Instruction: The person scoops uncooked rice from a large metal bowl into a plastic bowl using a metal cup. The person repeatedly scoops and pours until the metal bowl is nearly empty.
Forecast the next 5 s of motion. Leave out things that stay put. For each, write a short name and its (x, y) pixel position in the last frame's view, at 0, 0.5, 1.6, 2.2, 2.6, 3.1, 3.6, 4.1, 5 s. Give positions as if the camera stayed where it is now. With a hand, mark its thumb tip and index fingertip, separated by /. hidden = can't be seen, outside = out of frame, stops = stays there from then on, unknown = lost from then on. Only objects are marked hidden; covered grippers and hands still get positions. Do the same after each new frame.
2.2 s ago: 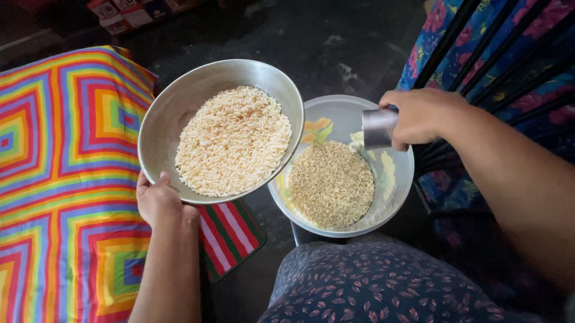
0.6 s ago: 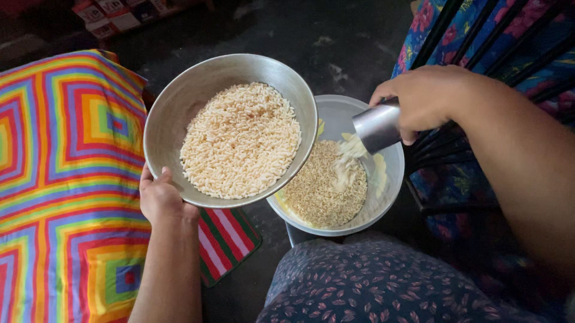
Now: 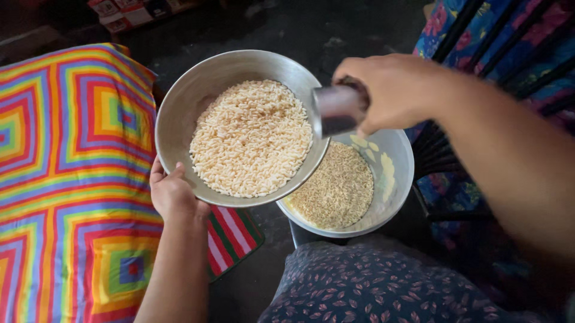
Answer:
large metal bowl: (243, 128) (273, 135) (216, 124) (225, 131) (226, 131) (228, 133) (227, 130) (231, 129) (246, 133)
metal cup: (340, 109) (301, 85) (347, 111) (381, 142) (405, 143) (404, 148) (416, 123) (412, 124) (323, 129)
left hand: (178, 164)/(166, 149) (189, 156)/(182, 142) (149, 166)/(139, 152) (164, 172)/(151, 160) (165, 172)/(151, 160) (167, 172)/(153, 159) (165, 169)/(151, 155) (168, 165)/(154, 152) (175, 166)/(161, 150)
right hand: (362, 137)/(337, 84) (306, 92)/(289, 77) (367, 146)/(337, 98) (369, 154)/(381, 129) (400, 160)/(400, 123) (432, 149)/(387, 136) (450, 122)/(400, 112) (442, 122)/(398, 112) (341, 141)/(317, 111)

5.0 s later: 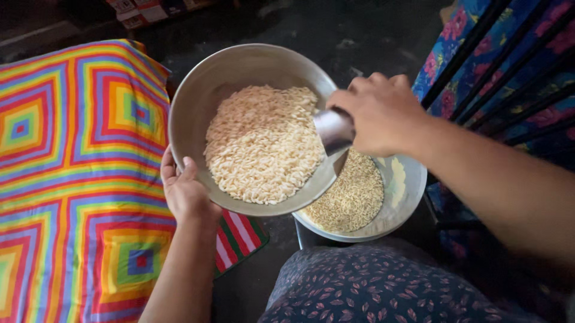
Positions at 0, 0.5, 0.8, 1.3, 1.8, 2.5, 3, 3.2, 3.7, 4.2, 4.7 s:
large metal bowl: (258, 129) (285, 123) (293, 131) (218, 116) (241, 121) (244, 120) (254, 126) (271, 134) (304, 134) (310, 136) (231, 116)
metal cup: (336, 128) (287, 165) (273, 136) (355, 116) (358, 161) (418, 131) (397, 118) (377, 98) (328, 136) (297, 129) (372, 128)
left hand: (188, 158)/(175, 142) (211, 150)/(197, 132) (218, 151)/(206, 136) (156, 167)/(147, 155) (179, 165)/(172, 157) (182, 158)/(176, 150) (186, 161)/(180, 149) (194, 157)/(189, 140) (222, 134)/(217, 116) (228, 137)/(222, 119) (165, 156)/(158, 143)
right hand: (354, 140)/(331, 109) (298, 177)/(283, 144) (286, 173)/(277, 118) (378, 151)/(348, 102) (356, 179)/(359, 144) (422, 160)/(436, 113) (411, 147)/(407, 89) (395, 127)/(380, 73) (342, 156)/(325, 121) (312, 167)/(300, 115) (394, 157)/(368, 105)

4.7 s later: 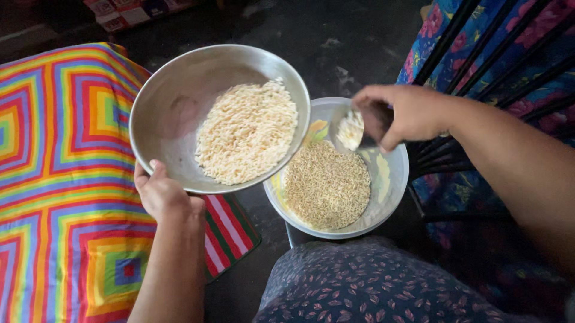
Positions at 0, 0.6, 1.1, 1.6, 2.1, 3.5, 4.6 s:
large metal bowl: (219, 118) (234, 121) (236, 121) (237, 119) (240, 116) (259, 114) (230, 117)
metal cup: (361, 126) (340, 158) (370, 156) (379, 130) (373, 105) (311, 127) (377, 146)
left hand: (153, 161)/(146, 148) (171, 164)/(167, 156) (177, 161)/(167, 156) (195, 168)/(169, 146) (202, 174)/(168, 146) (227, 175)/(199, 138) (214, 178)/(181, 160)
right hand: (383, 154)/(356, 103) (359, 181)/(335, 140) (401, 172)/(363, 140) (405, 153)/(378, 110) (397, 119)/(379, 85) (327, 161)/(313, 99) (401, 131)/(390, 124)

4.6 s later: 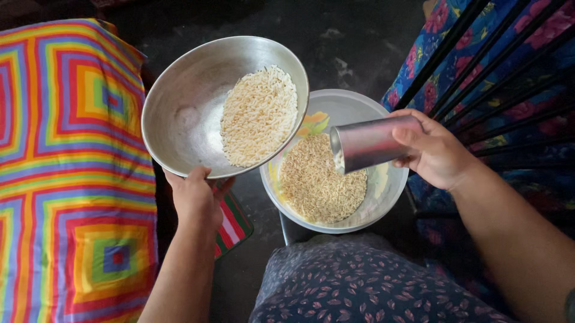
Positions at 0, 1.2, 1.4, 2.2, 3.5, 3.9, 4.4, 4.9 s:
large metal bowl: (226, 108) (228, 107) (228, 108) (231, 105) (236, 84) (266, 84) (236, 85) (234, 82)
metal cup: (376, 144) (383, 134) (384, 133) (381, 121) (388, 140) (372, 132) (381, 192) (375, 163)
translucent plastic bowl with flower print: (335, 161) (335, 161) (335, 161) (335, 161) (335, 161) (338, 152) (345, 180) (344, 171)
left hand: (207, 171)/(173, 152) (209, 169)/(173, 152) (209, 170)/(173, 153) (212, 168)/(171, 142) (236, 146)/(246, 145) (240, 154)/(255, 141) (233, 156)/(258, 138) (229, 154)/(247, 136)
right hand: (401, 129)/(389, 121) (408, 110)/(399, 113) (408, 108)/(399, 112) (410, 106)/(394, 110) (371, 168)/(399, 135) (366, 160)/(392, 120) (380, 210)/(403, 174) (377, 185)/(395, 145)

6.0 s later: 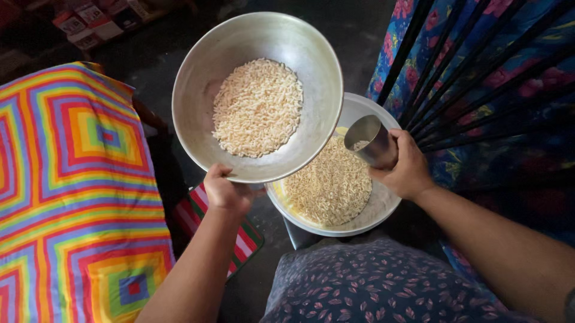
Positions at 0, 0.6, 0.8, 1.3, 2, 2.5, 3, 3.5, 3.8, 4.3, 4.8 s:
large metal bowl: (258, 97) (224, 96) (218, 102) (219, 108) (212, 110) (259, 109) (290, 123) (252, 113) (191, 122) (200, 126) (201, 117)
metal cup: (372, 143) (365, 154) (364, 152) (355, 153) (363, 126) (337, 97) (348, 110) (328, 107) (351, 91) (332, 150) (366, 129)
left hand: (229, 165)/(244, 147) (220, 164)/(231, 144) (216, 170)/(225, 149) (208, 173)/(218, 151) (205, 175)/(211, 153) (230, 180)/(235, 163) (244, 180)/(245, 152) (225, 178)/(228, 161) (192, 179)/(202, 161) (202, 175)/(209, 161) (205, 166)/(215, 153)
right hand: (371, 170)/(391, 132) (373, 175)/(376, 135) (388, 156)/(364, 130) (385, 142)/(349, 134) (388, 140)/(366, 109) (354, 127)/(350, 78) (359, 99)/(342, 86) (331, 145)/(331, 84) (365, 130)/(360, 96) (348, 174)/(342, 132) (387, 151)/(384, 113)

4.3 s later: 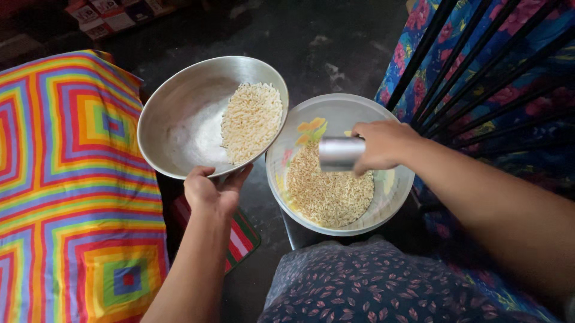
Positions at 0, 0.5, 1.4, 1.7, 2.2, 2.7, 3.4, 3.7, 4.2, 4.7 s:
large metal bowl: (213, 118) (214, 109) (287, 107) (289, 107) (219, 110) (211, 118) (210, 121) (208, 120) stops
metal cup: (344, 153) (380, 135) (329, 109) (300, 142) (337, 76) (354, 120) (366, 131) (380, 127) (376, 126) (357, 119)
left hand: (211, 167)/(219, 153) (215, 158)/(225, 147) (247, 167)/(262, 157) (252, 166)/(252, 153) (216, 166)/(223, 148) (210, 171)/(219, 156) (210, 172)/(220, 155) (209, 174)/(217, 160) stops
right hand: (358, 179)/(355, 135) (401, 158)/(400, 120) (337, 98)/(316, 85) (326, 157)/(298, 121) (343, 117)/(341, 63) (378, 131)/(354, 109) (379, 88)/(368, 102) (379, 89)/(375, 101) (370, 92)/(368, 92) (352, 94)/(352, 79)

